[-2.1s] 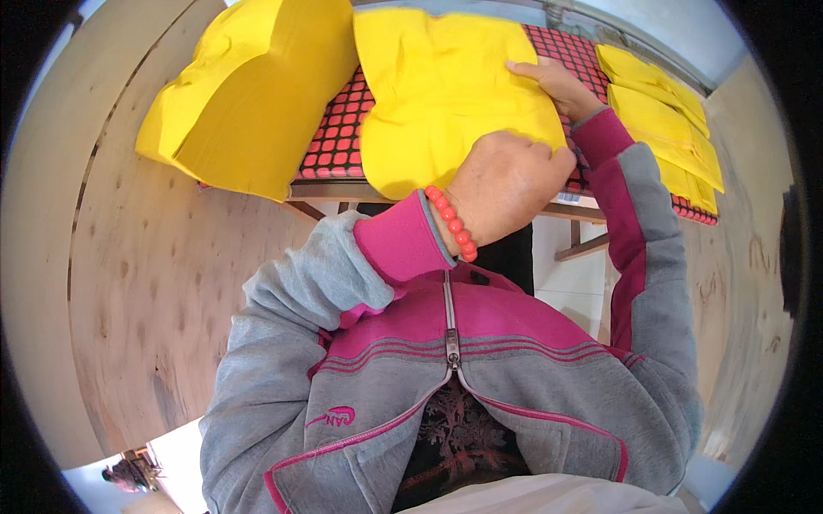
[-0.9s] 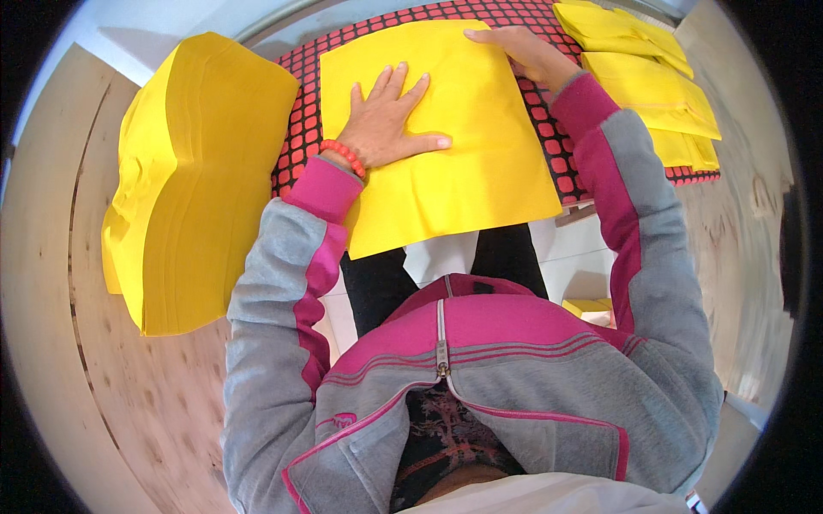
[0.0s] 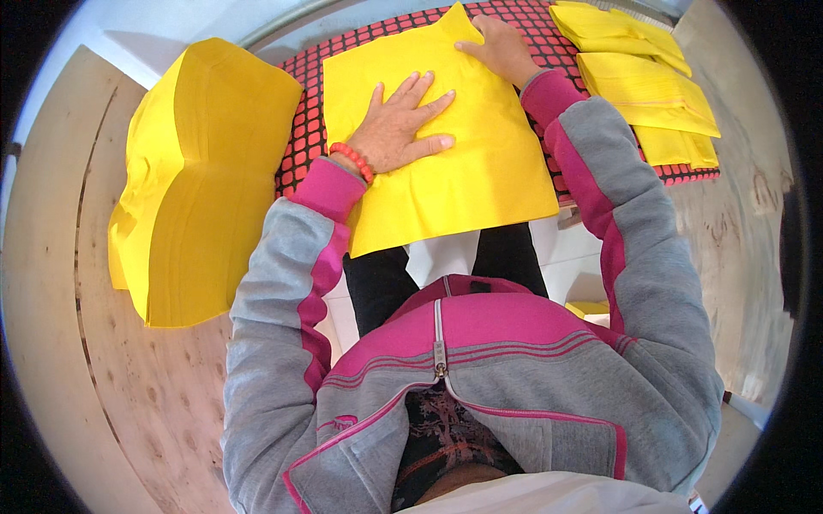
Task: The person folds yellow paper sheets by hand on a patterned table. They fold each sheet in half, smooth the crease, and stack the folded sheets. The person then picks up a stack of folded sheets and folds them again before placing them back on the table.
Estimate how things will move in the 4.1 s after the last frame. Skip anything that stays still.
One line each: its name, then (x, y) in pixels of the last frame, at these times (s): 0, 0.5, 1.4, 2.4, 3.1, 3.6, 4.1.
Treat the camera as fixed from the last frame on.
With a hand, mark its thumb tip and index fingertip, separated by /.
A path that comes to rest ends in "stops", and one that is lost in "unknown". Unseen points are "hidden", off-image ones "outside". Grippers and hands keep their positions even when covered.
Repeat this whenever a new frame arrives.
left hand: (448, 149)/(450, 94) (448, 164)/(446, 100) (454, 163)/(452, 97) (437, 263)/(436, 190) (454, 169)/(455, 112) (449, 163)/(450, 108) unknown
right hand: (457, 45)/(471, 30) (426, 98)/(409, 79) (384, 62)/(371, 53) (356, 96)/(337, 66) (355, 90)/(339, 59) (470, 164)/(458, 124) (519, 88)/(522, 88)

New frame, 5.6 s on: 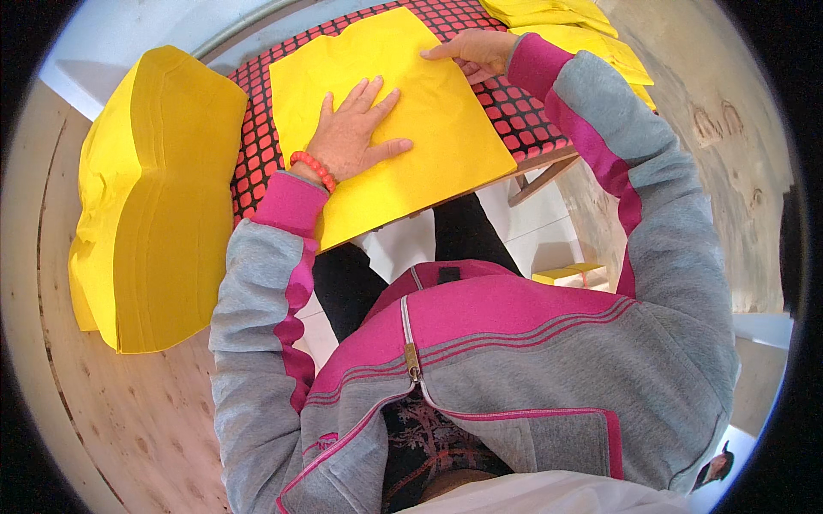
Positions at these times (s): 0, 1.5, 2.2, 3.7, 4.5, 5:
right hand: (421, 56)/(430, 65) (469, 65)/(452, 103) (401, 46)/(402, 53) (391, 38)/(388, 35) (412, 56)/(414, 46) (436, 78)/(443, 81)

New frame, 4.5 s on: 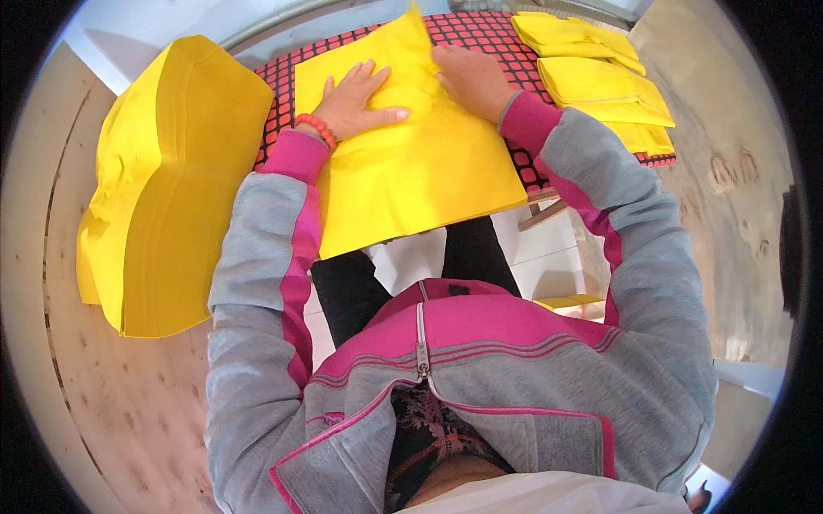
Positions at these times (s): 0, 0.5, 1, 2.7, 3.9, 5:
yellow paper sheet: (405, 135) (410, 134) (418, 131) (423, 128) stops
left hand: (406, 122)/(386, 70) (410, 129)/(388, 73) (423, 139)/(417, 86) (420, 139)/(411, 85) (421, 91)/(417, 61) (426, 140)/(416, 83)
right hand: (441, 74)/(444, 64) (462, 99)/(468, 103) (481, 105)/(488, 107) (448, 62)/(451, 65) (427, 45)/(427, 46) (451, 50)/(463, 53)

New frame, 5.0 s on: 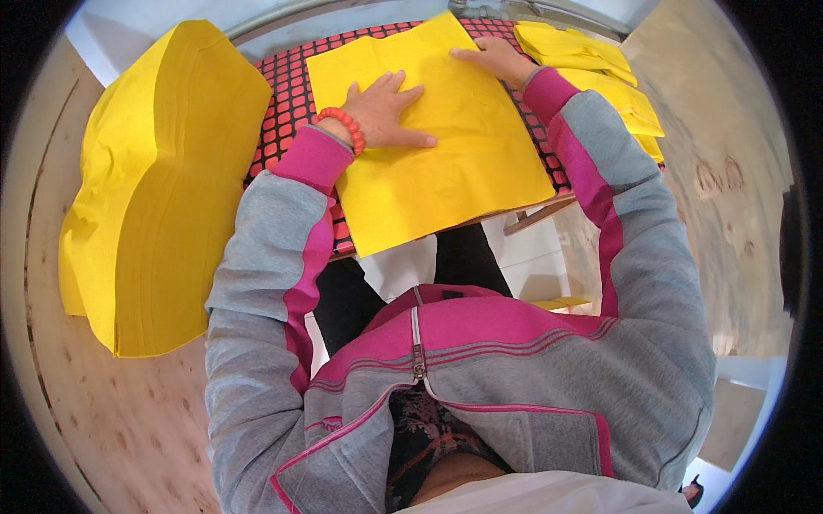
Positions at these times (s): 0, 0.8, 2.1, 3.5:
right hand: (454, 55)/(464, 60) (482, 67)/(491, 78) (490, 107)/(493, 96) (489, 97)/(486, 89)

